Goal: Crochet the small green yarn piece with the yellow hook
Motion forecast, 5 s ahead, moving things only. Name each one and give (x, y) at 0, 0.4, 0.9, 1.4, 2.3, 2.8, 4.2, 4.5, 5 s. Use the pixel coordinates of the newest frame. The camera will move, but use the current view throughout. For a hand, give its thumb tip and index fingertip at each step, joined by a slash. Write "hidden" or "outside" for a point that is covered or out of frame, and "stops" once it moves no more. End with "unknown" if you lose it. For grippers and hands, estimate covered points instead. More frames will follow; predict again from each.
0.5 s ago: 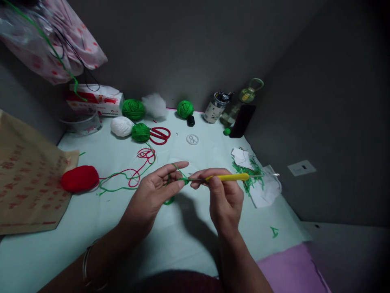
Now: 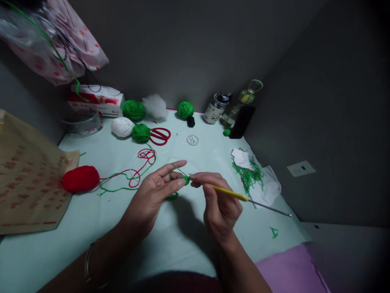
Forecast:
yellow crochet hook: (228, 193) (230, 184) (230, 198) (229, 204) (228, 179) (231, 184) (197, 219) (232, 186) (229, 185)
right hand: (203, 186)/(195, 180) (213, 181)/(204, 179) (204, 188)/(193, 185) (200, 192)/(191, 188) (213, 177)/(203, 178) (208, 179)/(200, 174) (187, 191)/(178, 184) (213, 180)/(203, 178) (206, 180)/(198, 175)

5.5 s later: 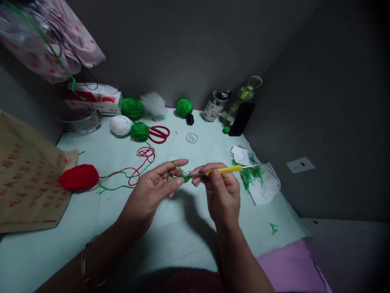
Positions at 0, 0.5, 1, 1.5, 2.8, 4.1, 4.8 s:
yellow crochet hook: (224, 170) (213, 219) (200, 224) (223, 171) (225, 197) (222, 233) (244, 189)
small green crochet piece: (186, 177) (181, 177) (185, 182) (186, 178) (182, 178) (176, 180) (182, 185)
left hand: (186, 176)/(187, 161) (182, 177)/(181, 159) (191, 182)/(187, 159) (189, 176)/(184, 156) (183, 177)/(178, 157) (178, 182)/(171, 156) (185, 181)/(188, 158)
right hand: (212, 170)/(201, 172) (191, 193)/(182, 187) (187, 193)/(180, 186) (211, 170)/(202, 170) (202, 187)/(192, 184) (188, 204)/(181, 202) (222, 184)/(211, 187)

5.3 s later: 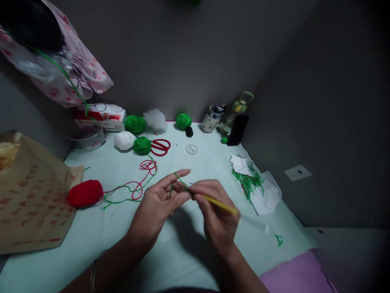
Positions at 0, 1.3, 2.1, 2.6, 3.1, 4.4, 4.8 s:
yellow crochet hook: (219, 204) (236, 208) (207, 258) (241, 214) (232, 193) (228, 191) (232, 190)
small green crochet piece: (189, 191) (187, 194) (195, 199) (193, 200) (191, 207) (193, 194) (191, 194)
left hand: (192, 191)/(189, 170) (188, 194)/(190, 176) (194, 198)/(193, 173) (197, 199)/(198, 176) (195, 204)/(201, 181) (192, 192)/(193, 175) (190, 193)/(191, 176)
right hand: (195, 195)/(189, 188) (212, 200)/(202, 200) (196, 217)/(185, 213) (212, 201)/(202, 202) (224, 190)/(214, 197) (208, 187)/(202, 187) (216, 188)/(207, 192)

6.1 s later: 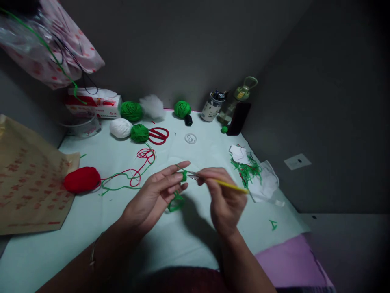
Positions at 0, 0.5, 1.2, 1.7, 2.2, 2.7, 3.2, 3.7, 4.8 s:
yellow crochet hook: (229, 186) (226, 171) (230, 197) (229, 179) (232, 180) (226, 172) (233, 192) (226, 187) (225, 196)
right hand: (207, 178)/(198, 174) (214, 170)/(203, 172) (205, 187)/(195, 183) (211, 176)/(200, 176) (210, 176)/(203, 175) (214, 171)/(204, 174) (207, 182)/(197, 178) (204, 181)/(196, 176) (203, 187)/(193, 184)

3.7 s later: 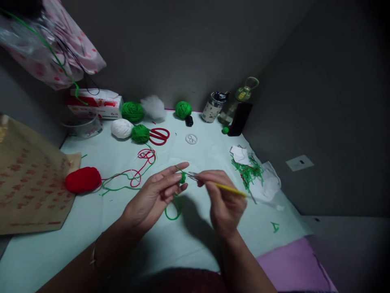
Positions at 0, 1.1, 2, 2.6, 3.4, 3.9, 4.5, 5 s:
yellow crochet hook: (227, 188) (226, 197) (210, 201) (208, 197) (206, 196) (204, 195) (203, 188) (217, 182)
small green crochet piece: (183, 177) (186, 179) (183, 187) (181, 188) (177, 190) (175, 187) (176, 184) (185, 176)
left hand: (186, 176)/(190, 165) (189, 180)/(186, 162) (185, 176)/(186, 168) (185, 178)/(186, 172) (182, 179)/(184, 175) (182, 179)/(184, 175) (180, 174)/(183, 172) (187, 176)/(184, 161)
right hand: (204, 182)/(197, 177) (204, 188)/(193, 184) (192, 188)/(181, 185) (192, 186)/(180, 183) (189, 187)/(178, 183) (188, 185)/(177, 182) (188, 183)/(179, 178) (199, 179)/(190, 174)

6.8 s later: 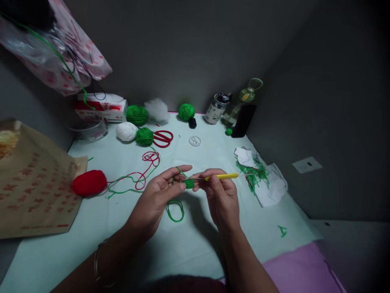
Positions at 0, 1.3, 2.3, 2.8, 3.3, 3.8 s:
yellow crochet hook: (222, 177) (237, 195) (225, 179) (222, 175) (226, 174) (202, 216)
right hand: (211, 175)/(203, 176) (212, 187)/(202, 183) (206, 176)/(200, 175) (211, 174)/(203, 177) (216, 174)/(206, 179) (193, 193)/(184, 186)

